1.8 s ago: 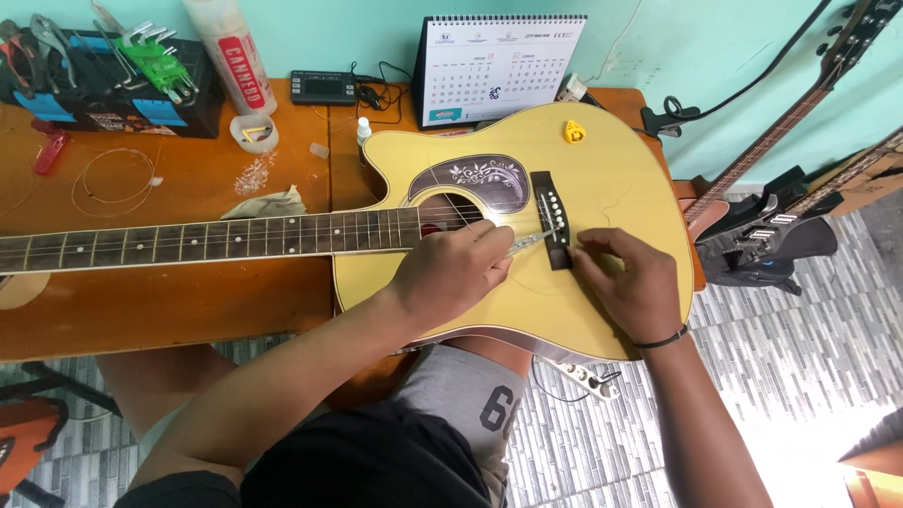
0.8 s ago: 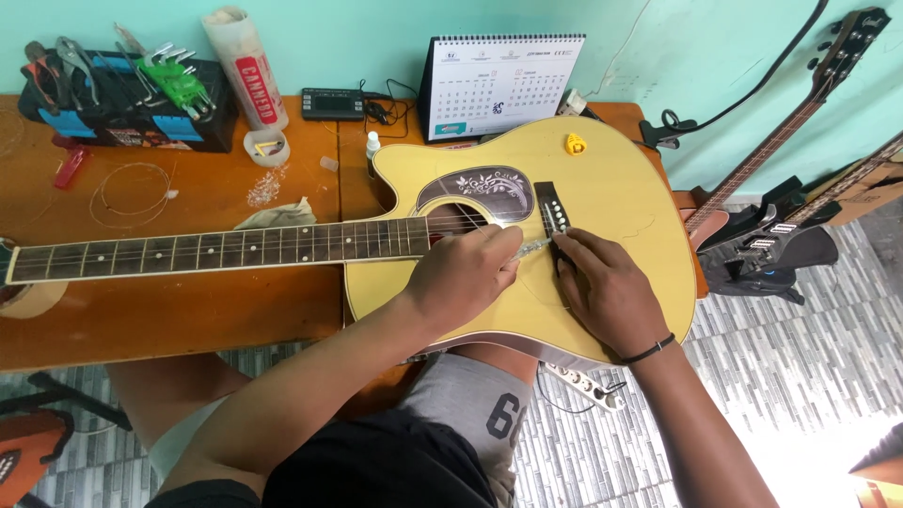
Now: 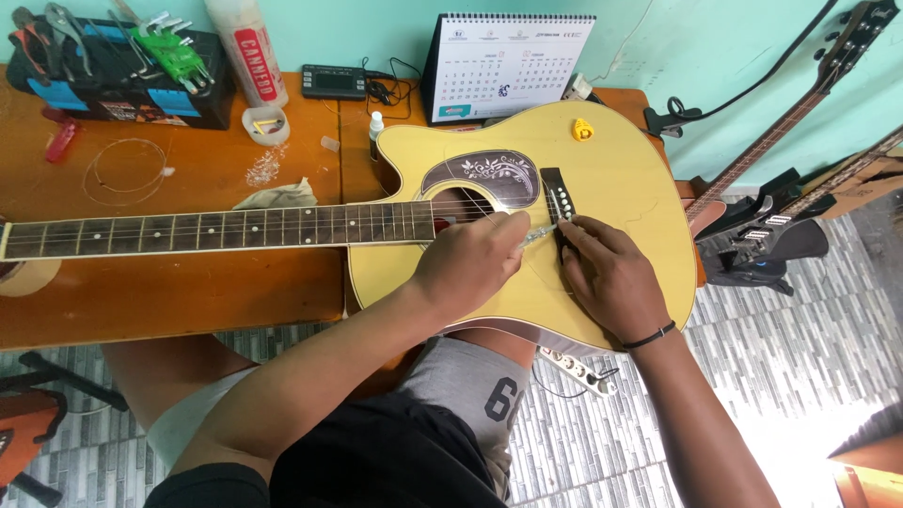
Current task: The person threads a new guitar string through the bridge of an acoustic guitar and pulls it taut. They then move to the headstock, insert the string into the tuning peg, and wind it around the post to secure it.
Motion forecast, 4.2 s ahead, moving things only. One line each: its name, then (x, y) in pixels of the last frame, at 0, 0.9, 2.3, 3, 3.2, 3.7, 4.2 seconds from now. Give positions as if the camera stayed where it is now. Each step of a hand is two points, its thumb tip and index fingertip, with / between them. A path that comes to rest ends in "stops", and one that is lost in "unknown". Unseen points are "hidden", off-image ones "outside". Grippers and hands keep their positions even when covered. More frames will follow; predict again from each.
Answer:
left hand: (508, 248)/(517, 238) (504, 237)/(504, 228) (512, 250)/(526, 241) (507, 239)/(503, 222) (511, 238)/(506, 222) (515, 242)/(511, 227) (510, 238)/(511, 228)
right hand: (568, 252)/(561, 222) (566, 255)/(577, 217) (569, 252)/(559, 224) (584, 256)/(587, 200) (583, 255)/(586, 201) (580, 256)/(586, 203) (563, 260)/(558, 223)

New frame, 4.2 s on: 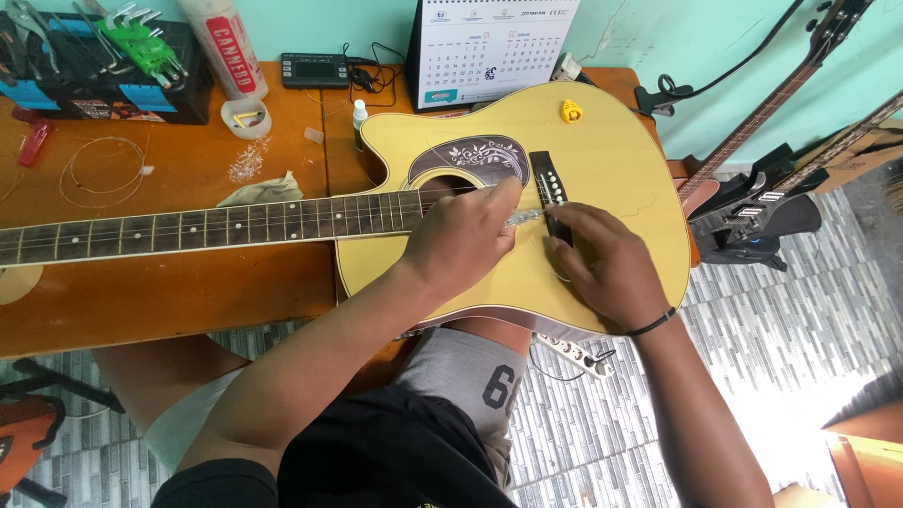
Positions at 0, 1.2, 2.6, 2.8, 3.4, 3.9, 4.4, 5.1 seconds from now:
left hand: (500, 225)/(499, 215) (500, 231)/(499, 227) (504, 229)/(505, 228) (503, 221)/(501, 216) (503, 217)/(502, 193) (506, 224)/(505, 206) (505, 217)/(505, 214) (515, 214)/(502, 218)
right hand: (553, 246)/(547, 208) (552, 249)/(546, 210) (550, 250)/(547, 208) (554, 244)/(552, 205) (569, 217)/(557, 206) (551, 213)/(543, 201) (572, 209)/(570, 186) (569, 211)/(579, 200)

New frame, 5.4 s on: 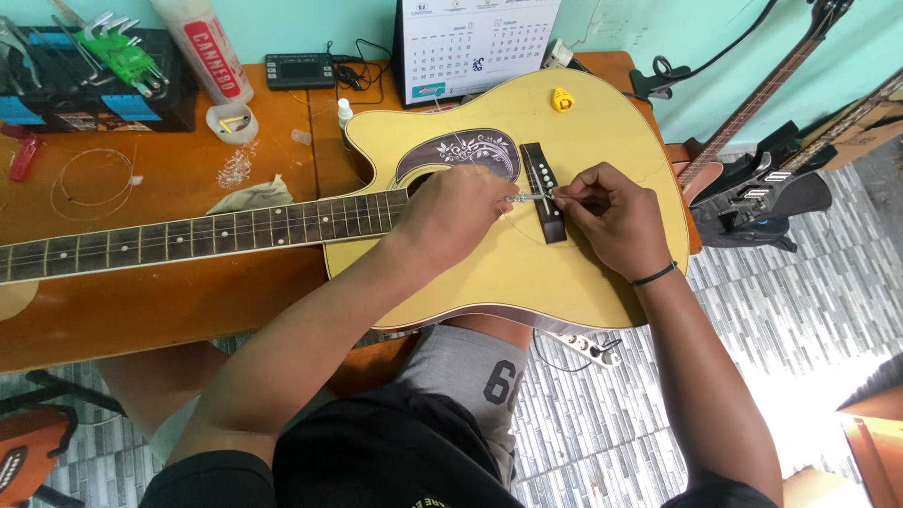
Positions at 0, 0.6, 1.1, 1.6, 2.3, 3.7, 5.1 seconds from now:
clear-handled screwdriver: (519, 198) (519, 197) (521, 198) (524, 199) (529, 202) stops
left hand: (503, 205)/(493, 209) (503, 205)/(500, 204) (504, 209)/(500, 205) (505, 209)/(501, 209) (498, 212)/(501, 218) (509, 219)/(514, 230) (508, 219)/(511, 227)

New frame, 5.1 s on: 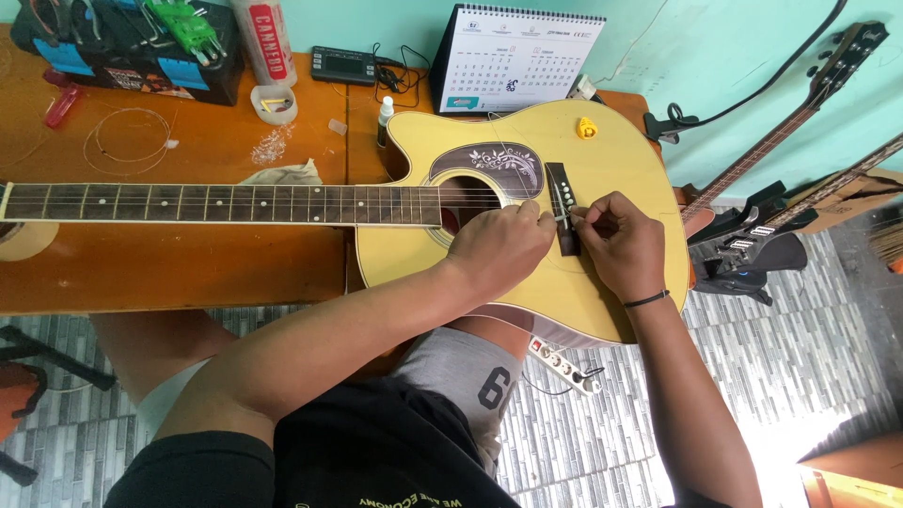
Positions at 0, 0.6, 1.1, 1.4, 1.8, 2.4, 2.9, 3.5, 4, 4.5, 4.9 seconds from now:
clear-handled screwdriver: (556, 219) (546, 223) (534, 213) (517, 213) (510, 221) (493, 216) (501, 161) (500, 113) (491, 115) (443, 99) (75, 143)
thin metal guitar string: hidden (588, 266) (591, 253) (589, 258) (592, 266) (567, 225) (533, 186) (543, 174) (519, 160) (505, 144) (213, 143)
white bridge pin: hidden hidden hidden hidden hidden hidden hidden (576, 222) (570, 215) (576, 212) (442, 130)
left hand: (528, 229)/(530, 237) (511, 237)/(520, 242) (510, 231)/(513, 225) (501, 223)/(507, 211) (497, 231)/(499, 220) (472, 224)/(476, 215) (506, 181)/(498, 194) (536, 158)/(508, 155) (526, 155)/(498, 148) (503, 130)/(462, 134) (203, 140)/(160, 168)
right hand: (581, 224)/(590, 222) (580, 222)/(589, 222) (589, 207)/(600, 204) (586, 220)/(580, 190) (584, 204)/(587, 197) (585, 187)/(580, 182) (551, 187)/(547, 176) (585, 226)/(577, 205) (579, 218)/(575, 212) (579, 210)/(582, 212) (457, 134)/(468, 119)

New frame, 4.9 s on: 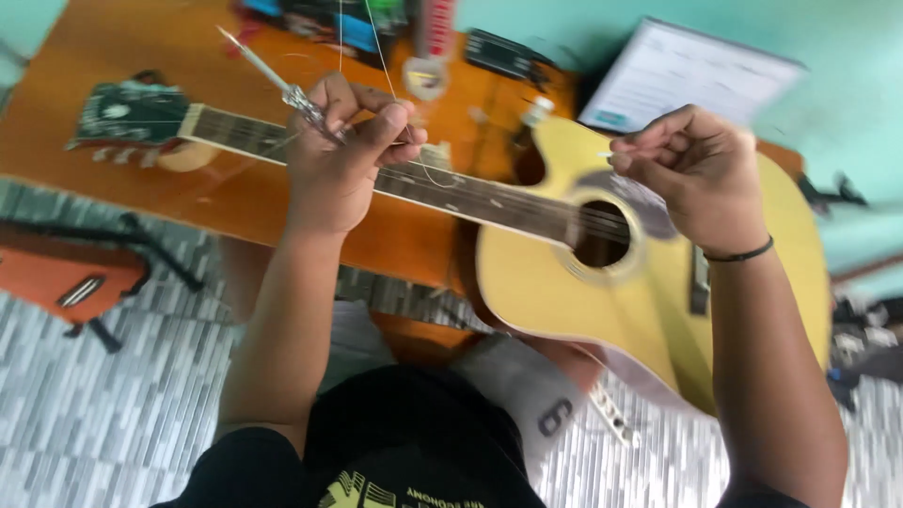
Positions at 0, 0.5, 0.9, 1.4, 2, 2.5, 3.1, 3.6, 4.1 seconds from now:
clear-handled screwdriver: (288, 92) (250, 94) (281, 95) (337, 114) outside (417, 124) (404, 149) stops
thin metal guitar string: (402, 120) (316, 82) (324, 74) (394, 170) (312, 203) (262, 142) (280, 157) (497, 333) (462, 355)
white bridge pin: (605, 154) (429, 66) hidden hidden hidden hidden hidden hidden hidden
left hand: (394, 115)/(345, 130) (316, 87)/(286, 111) (325, 87)/(301, 115) (397, 157)/(344, 158) (308, 208)/(294, 198) (262, 157)/(217, 183) (289, 169)/(250, 201) (487, 347)/(467, 348) (466, 382)/(474, 324)
right hand: (620, 162)/(640, 150) (440, 66)/(446, 56) (413, 47)/(412, 52) (370, 99)/outside outside (426, 127)/(438, 123) (523, 297)/(502, 292) (577, 316)/(541, 343) (536, 325)/(502, 346)

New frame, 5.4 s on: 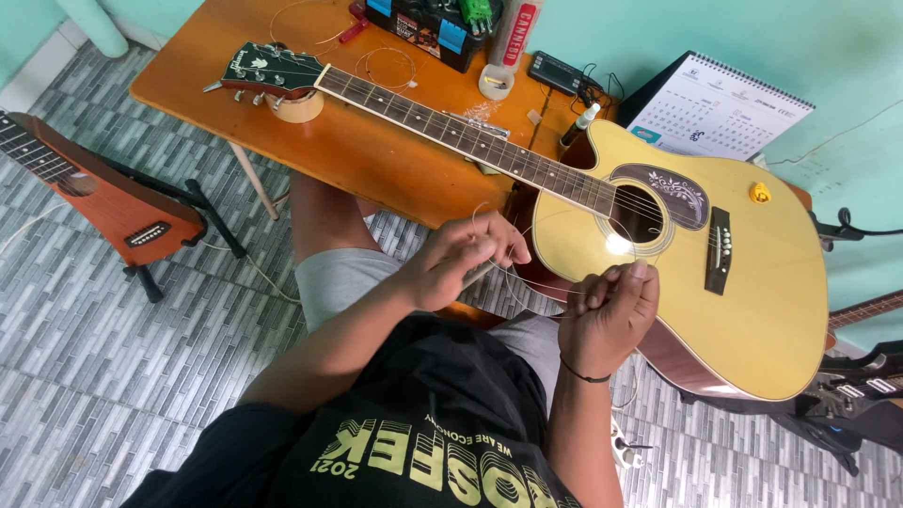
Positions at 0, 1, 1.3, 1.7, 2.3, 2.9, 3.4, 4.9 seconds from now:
thin metal guitar string: (529, 279) (552, 254) (542, 252) (549, 267) (529, 269) (497, 224) (494, 264) (518, 251)
left hand: (490, 243)/(500, 266) (512, 233)/(533, 202) (498, 230)/(547, 210) (499, 227)/(495, 189) (495, 211)/(504, 191) (427, 157)/(423, 135) (443, 168)/(439, 142) (499, 230)/(462, 214)
right hand: (646, 269)/(618, 281) (596, 279)/(567, 293) (594, 282)/(563, 293) (619, 289)/(589, 298) (634, 290)/(602, 290) (638, 267)/(605, 286) (534, 261)/(526, 241) (715, 276)/(690, 256)

